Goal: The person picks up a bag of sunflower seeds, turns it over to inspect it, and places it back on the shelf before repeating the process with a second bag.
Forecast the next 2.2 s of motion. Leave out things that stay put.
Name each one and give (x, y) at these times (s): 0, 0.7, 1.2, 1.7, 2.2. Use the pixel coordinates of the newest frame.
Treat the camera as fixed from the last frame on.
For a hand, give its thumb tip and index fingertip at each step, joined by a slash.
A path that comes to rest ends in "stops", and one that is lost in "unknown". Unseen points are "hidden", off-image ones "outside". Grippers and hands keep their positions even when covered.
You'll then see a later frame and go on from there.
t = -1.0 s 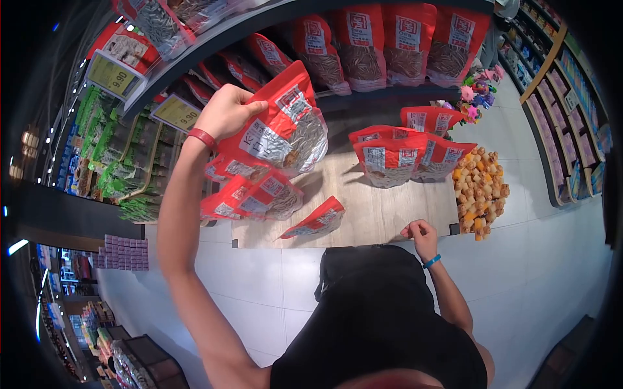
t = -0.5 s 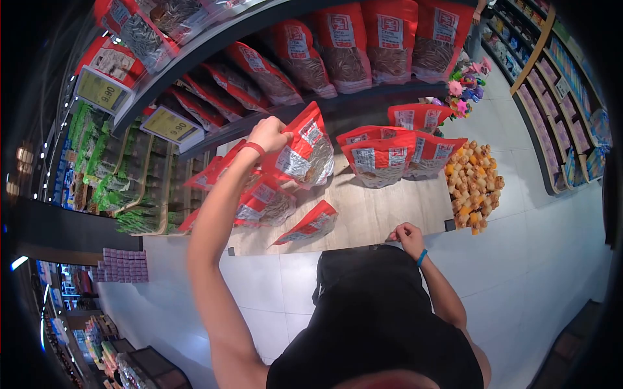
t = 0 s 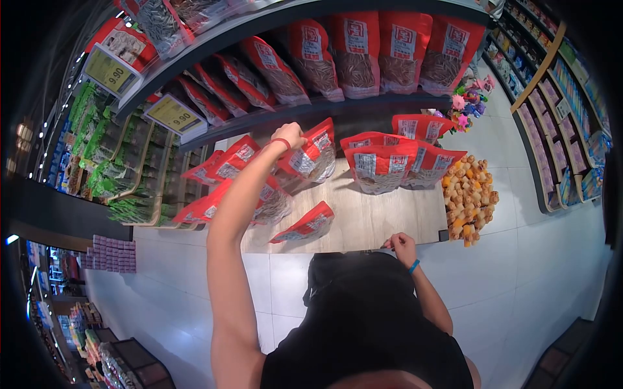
left hand: (305, 143)/(300, 140) (303, 142)/(300, 138) (299, 150)/(293, 145) (294, 146)/(291, 143) (292, 147)/(289, 145)

